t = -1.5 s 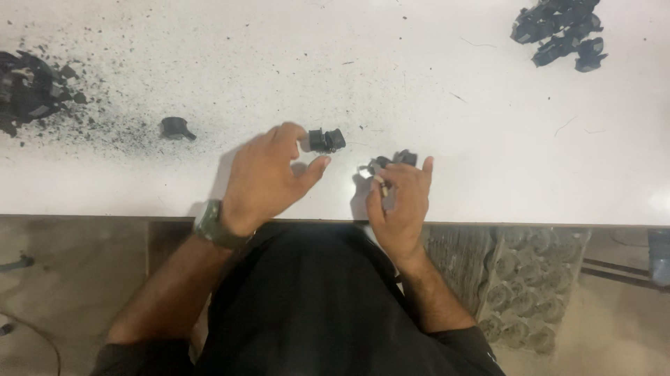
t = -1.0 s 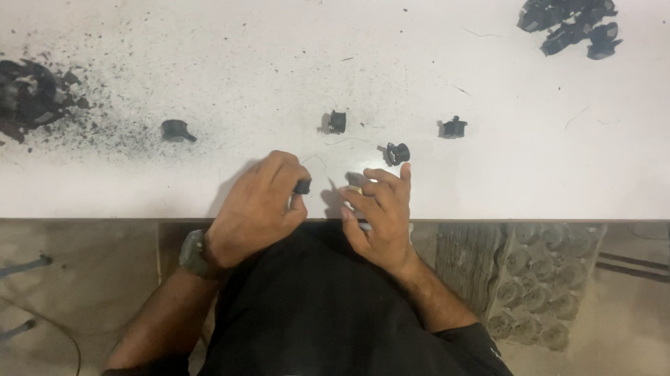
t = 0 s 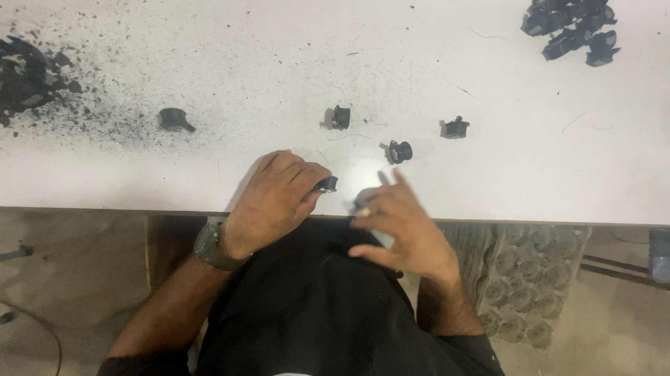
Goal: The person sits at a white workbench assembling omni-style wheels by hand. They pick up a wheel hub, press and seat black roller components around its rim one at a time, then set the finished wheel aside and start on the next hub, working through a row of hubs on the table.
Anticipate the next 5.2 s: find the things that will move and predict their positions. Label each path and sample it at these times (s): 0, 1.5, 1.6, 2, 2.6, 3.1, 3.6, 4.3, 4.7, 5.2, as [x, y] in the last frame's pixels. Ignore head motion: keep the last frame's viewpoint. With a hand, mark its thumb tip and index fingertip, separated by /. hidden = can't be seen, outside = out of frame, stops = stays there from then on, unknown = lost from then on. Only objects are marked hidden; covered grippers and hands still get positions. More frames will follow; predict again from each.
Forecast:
small black roller component: [326, 185] [331, 196] [329, 195] [329, 193] [329, 192] [330, 192] [389, 151] stops
small black roller component: [340, 118] [340, 118] [340, 118] [340, 118] [340, 118] [340, 118] [338, 122] [335, 185] [326, 185] [326, 183]
small blade with taped handle: [361, 211] [349, 181] [348, 181] [352, 178] [341, 221] [342, 218] [378, 181] [354, 171] [353, 195] [341, 214]
left hand: [316, 196]/[326, 173] [322, 187]/[321, 179] [315, 186]/[315, 182] [305, 199]/[304, 194] [312, 201]/[308, 193] [320, 205]/[315, 201] [343, 134]/[341, 116] [314, 198]/[332, 177] [310, 195]/[311, 185] [319, 199]/[318, 192]
right hand: [353, 247]/[357, 222] [328, 211]/[337, 189] [328, 211]/[338, 191] [328, 209]/[340, 188] [333, 216]/[338, 206] [335, 212]/[333, 204] [379, 188]/[372, 177] [333, 199]/[342, 180] [339, 203]/[338, 194] [332, 208]/[337, 200]

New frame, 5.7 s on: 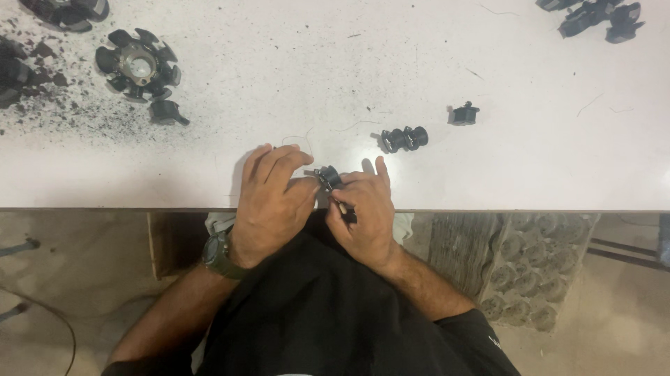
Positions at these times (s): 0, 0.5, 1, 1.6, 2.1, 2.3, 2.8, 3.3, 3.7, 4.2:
small blade with taped handle: [341, 207] [345, 206] [342, 207] [344, 210] [347, 206] [359, 163] [350, 160] [351, 162] [348, 162] [346, 209]
left hand: [315, 186]/[312, 184] [318, 192]/[316, 188] [319, 188]/[316, 182] [313, 190]/[315, 181] [310, 183]/[308, 169] [316, 176]/[317, 155] [310, 186]/[312, 167] [307, 184]/[306, 178] [312, 179]/[309, 173] [319, 188]/[312, 183]
right hand: [334, 199]/[337, 194] [335, 198]/[338, 193] [334, 199]/[339, 196] [338, 198]/[336, 198] [341, 193]/[336, 190] [344, 189]/[346, 172] [328, 188]/[336, 164] [327, 190]/[338, 167] [327, 194]/[337, 170] [339, 204]/[345, 195]

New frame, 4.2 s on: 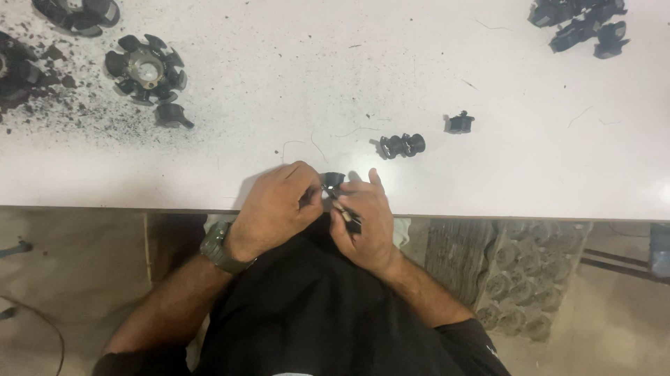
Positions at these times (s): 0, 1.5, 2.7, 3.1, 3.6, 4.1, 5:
small black roller component: [333, 184] [381, 148] stops
small black roller component: [171, 115] [271, 153] [332, 189] [332, 189] [332, 190] [329, 189] [327, 186]
small blade with taped handle: [344, 214] [357, 178] [366, 202] [347, 216] [346, 218] [341, 214] [360, 188]
left hand: [318, 193]/[311, 187] [264, 169]/[267, 153] [320, 205]/[320, 197] [320, 204]/[319, 200] [323, 204]/[321, 203] [317, 198]/[313, 197] [314, 199]/[313, 173]
right hand: [338, 209]/[343, 200] [349, 197]/[344, 184] [349, 207]/[351, 200] [340, 212]/[344, 206] [336, 210]/[342, 207] [337, 216]/[341, 214] [352, 201]/[349, 189]

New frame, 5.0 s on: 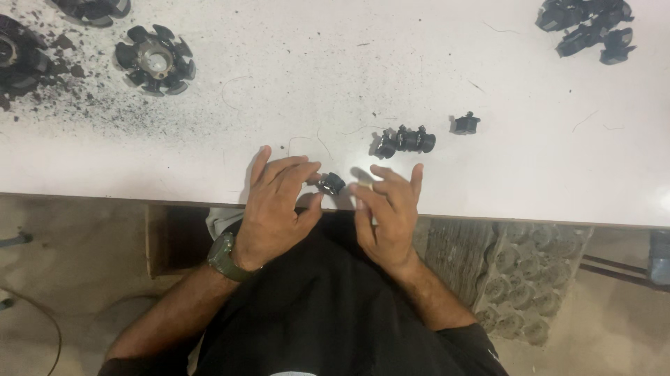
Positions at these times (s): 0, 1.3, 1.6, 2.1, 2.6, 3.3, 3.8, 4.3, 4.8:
small black roller component: [331, 184] [329, 191] [333, 190] [336, 189] [157, 161] outside hidden hidden hidden
small blade with taped handle: [363, 187] [352, 175] [349, 212] [349, 217] [412, 166] [496, 64] [532, 36] [546, 35] [220, 217]
left hand: [318, 196]/[318, 170] [311, 199]/[308, 193] [319, 197]/[313, 193] [321, 199]/[316, 192] [343, 195]/[346, 160] outside unknown
right hand: [355, 200]/[353, 187] [335, 205]/[338, 182] [345, 211]/[349, 202] [338, 208]/[340, 203] [405, 169]/[411, 162] [495, 71]/[506, 72] [525, 35]/[538, 34] [533, 38]/[542, 25] [233, 213]/[231, 204]

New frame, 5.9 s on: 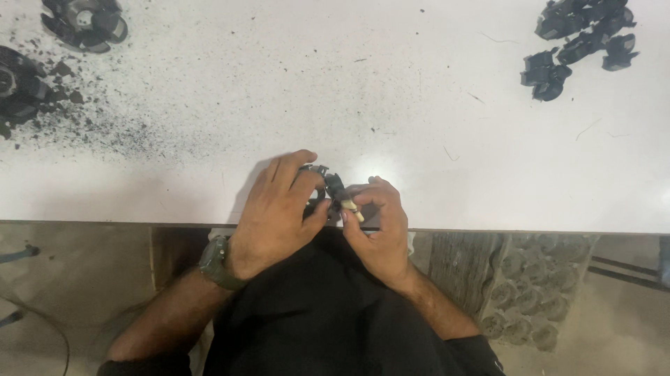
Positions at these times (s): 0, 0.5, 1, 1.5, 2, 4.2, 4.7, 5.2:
small blade with taped handle: [351, 208] [348, 212] [345, 210] [345, 211] [354, 202] [420, 169] [431, 170] [369, 196]
black spoked hub with metal center: [317, 193] [318, 197] [319, 196] [320, 195] [319, 196] [404, 170] [432, 160] [432, 160]
black spoked hub with metal center: [84, 19] [84, 19] [84, 19] [84, 19] [84, 19] hidden [317, 185] [331, 195]
left hand: [326, 205]/[323, 182] [319, 198]/[317, 187] [324, 197]/[321, 189] [321, 197]/[317, 191] [318, 191]/[314, 169] unknown
right hand: [348, 211]/[359, 198] [340, 207]/[345, 198] [338, 205]/[344, 196] [337, 204]/[341, 197] [347, 199]/[352, 194] [413, 169]/[421, 163] [422, 174]/[432, 169] [362, 195]/[369, 186]

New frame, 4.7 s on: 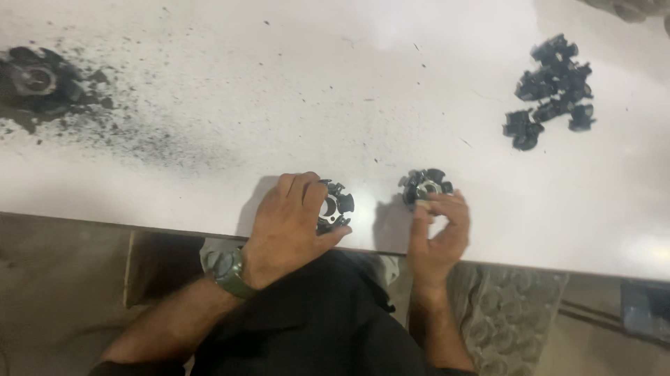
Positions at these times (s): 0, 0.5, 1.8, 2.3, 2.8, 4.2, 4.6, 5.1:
small blade with taped handle: [425, 203] [369, 221] [360, 229] [360, 229] [371, 226] [359, 232] [358, 226] [351, 215]
black spoked hub with metal center: [323, 207] [340, 217] [342, 215] [340, 214] [342, 216] stops
left hand: [348, 227]/[326, 184] [319, 219]/[308, 219] [343, 219]/[342, 212] [337, 216]/[335, 211] [330, 211]/[323, 199] [332, 208]/[332, 201] [322, 212]/[324, 204] [330, 218]/[328, 210]
right hand: [417, 205]/[427, 201] [362, 220]/[369, 212] [355, 226]/[360, 219] [354, 225]/[359, 218] [363, 221]/[369, 215] [350, 227]/[357, 221] [348, 224]/[354, 216] [348, 220]/[353, 214]

